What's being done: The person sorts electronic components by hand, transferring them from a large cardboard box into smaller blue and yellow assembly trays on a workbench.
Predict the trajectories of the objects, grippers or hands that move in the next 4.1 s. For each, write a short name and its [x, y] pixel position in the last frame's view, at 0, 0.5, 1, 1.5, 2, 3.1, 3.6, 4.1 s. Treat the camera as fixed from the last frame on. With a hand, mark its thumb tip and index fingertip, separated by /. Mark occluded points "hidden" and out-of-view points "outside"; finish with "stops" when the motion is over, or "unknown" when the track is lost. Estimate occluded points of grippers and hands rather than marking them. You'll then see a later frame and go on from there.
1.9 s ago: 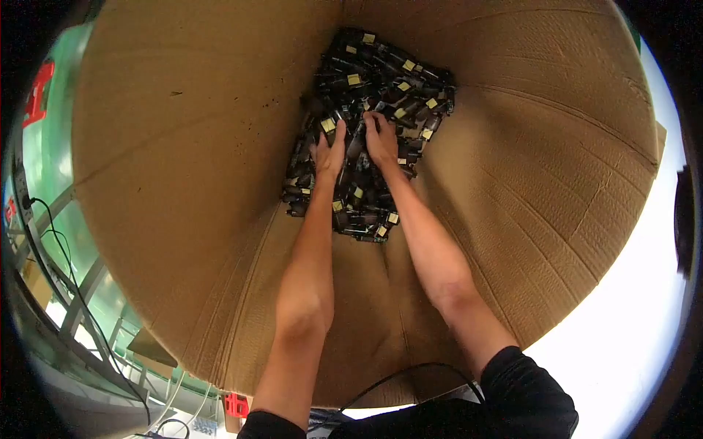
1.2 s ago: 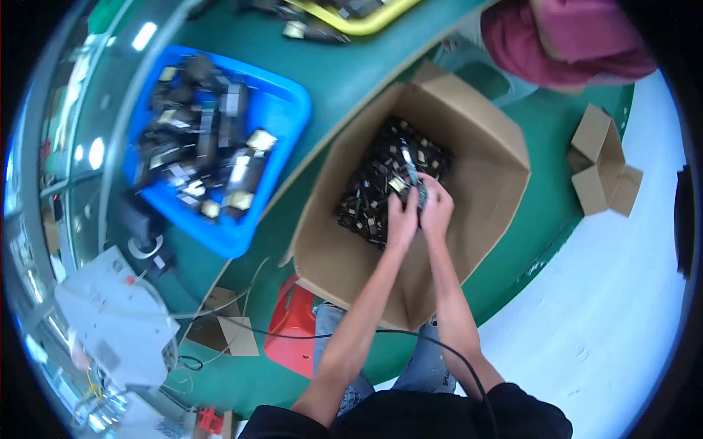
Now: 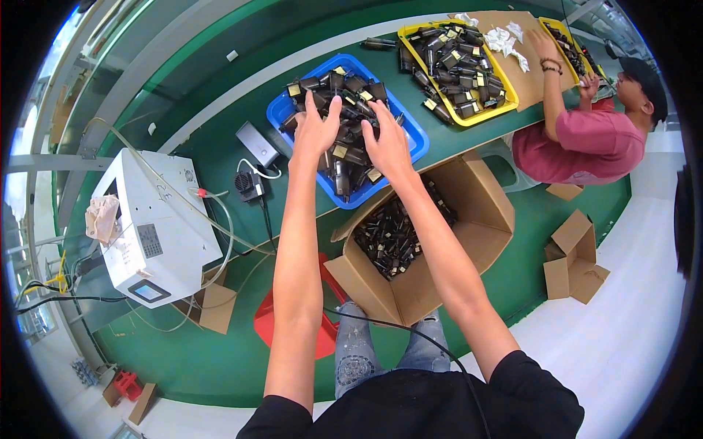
handful of dark electronic components: hidden hidden hidden hidden [387, 248] [449, 173] [340, 98] [331, 104]
left hand: [339, 99]/[303, 92] [297, 86]/[289, 73] [372, 158]/[379, 156] [375, 227]/[354, 220] [390, 233]/[373, 233] [436, 153]/[430, 142] [317, 86]/[339, 83] [301, 90]/[299, 86]
right hand: [366, 121]/[375, 102] [414, 153]/[421, 130] [438, 259]/[440, 259] [418, 240]/[423, 247] [399, 238]/[401, 246] [463, 162]/[458, 152] [340, 86]/[351, 95] [355, 114]/[363, 91]

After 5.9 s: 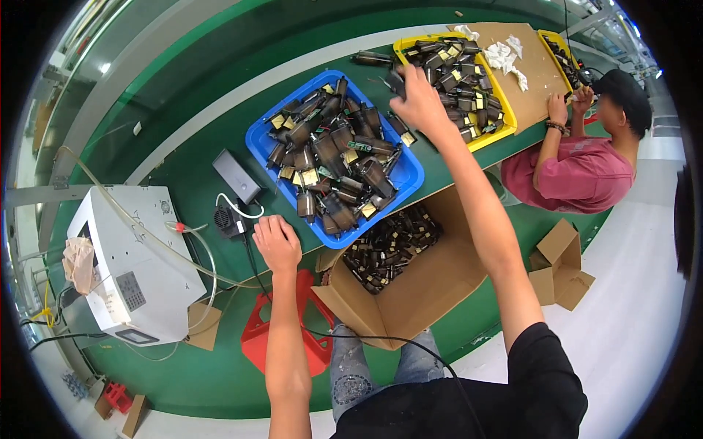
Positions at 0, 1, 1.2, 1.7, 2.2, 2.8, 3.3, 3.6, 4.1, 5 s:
few dark electronic components: [397, 83] [421, 173] [412, 169] [451, 165] [274, 123] hidden hidden hidden hidden hidden
handful of dark electronic components: hidden hidden hidden hidden hidden hidden hidden hidden [388, 239] [455, 247]
left hand: [286, 219]/[284, 219] [284, 221]/[281, 221] [288, 220]/[285, 220] [292, 220]/[289, 218] [294, 223]/[288, 222] [293, 222]/[289, 221] [346, 255]/[336, 269] [401, 241]/[396, 234] [391, 234]/[380, 232] [443, 253]/[439, 234]
right hand: [399, 101]/[401, 76] [411, 177]/[428, 161] [403, 175]/[423, 158] [438, 165]/[457, 151] [284, 128]/[270, 116] [412, 152]/[409, 150] [407, 275]/[412, 273] [408, 252]/[415, 253] [393, 234]/[399, 236] [457, 254]/[468, 231]

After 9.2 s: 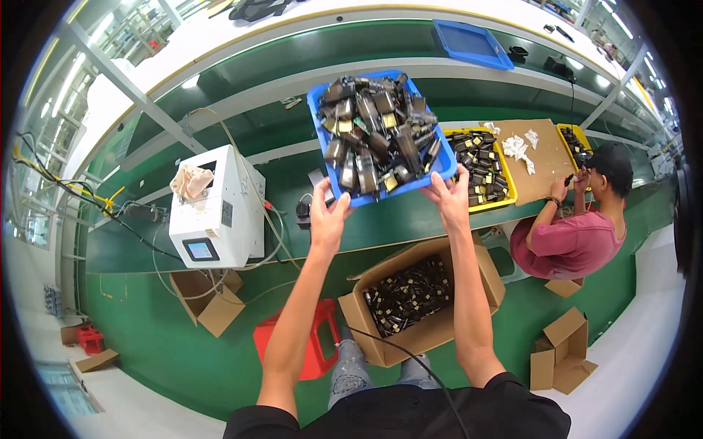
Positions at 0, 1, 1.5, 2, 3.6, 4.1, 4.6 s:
blue plastic tray: [380, 136] [303, 57] [309, 52] stops
blue plastic tray: [472, 45] [472, 45] [472, 45] [475, 50] [400, 216] stops
left hand: [346, 195]/[335, 179] [274, 81]/[267, 78] [363, 150]/[358, 137] [390, 185]/[382, 166] [116, 201]/[111, 158] [117, 169]/[114, 126] [302, 109]/[293, 65]
right hand: [432, 174]/[446, 163] [329, 64]/[353, 65] [407, 65]/[414, 71] [451, 61]/[465, 58] [418, 265]/[434, 232] outside/[570, 435] [572, 363]/[600, 332]

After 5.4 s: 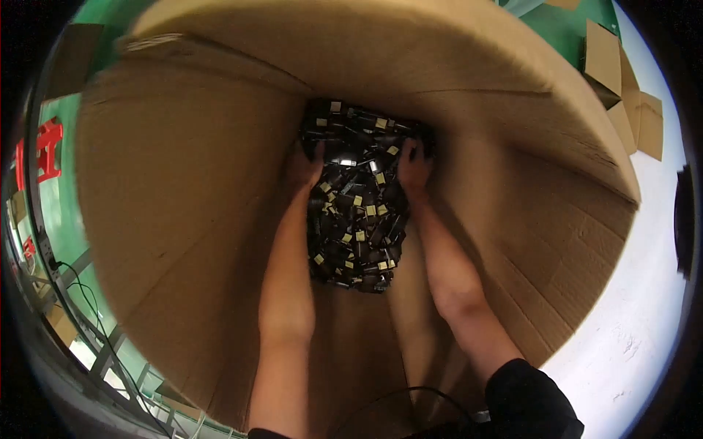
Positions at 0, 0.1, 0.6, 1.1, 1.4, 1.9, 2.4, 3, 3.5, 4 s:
handful of dark electronic components: [360, 162] [364, 160] [364, 176] [364, 216] [374, 237] outside hidden hidden hidden hidden
left hand: [325, 144]/[296, 135] [334, 139]/[305, 139] [359, 174]/[335, 177] [360, 194]/[351, 202] [355, 215]/[353, 216] outside/[301, 392] unknown
right hand: [408, 142]/[421, 141] [403, 145]/[417, 144] [380, 153]/[389, 147] [378, 186]/[380, 187] [380, 206]/[379, 200] outside/[397, 418] unknown

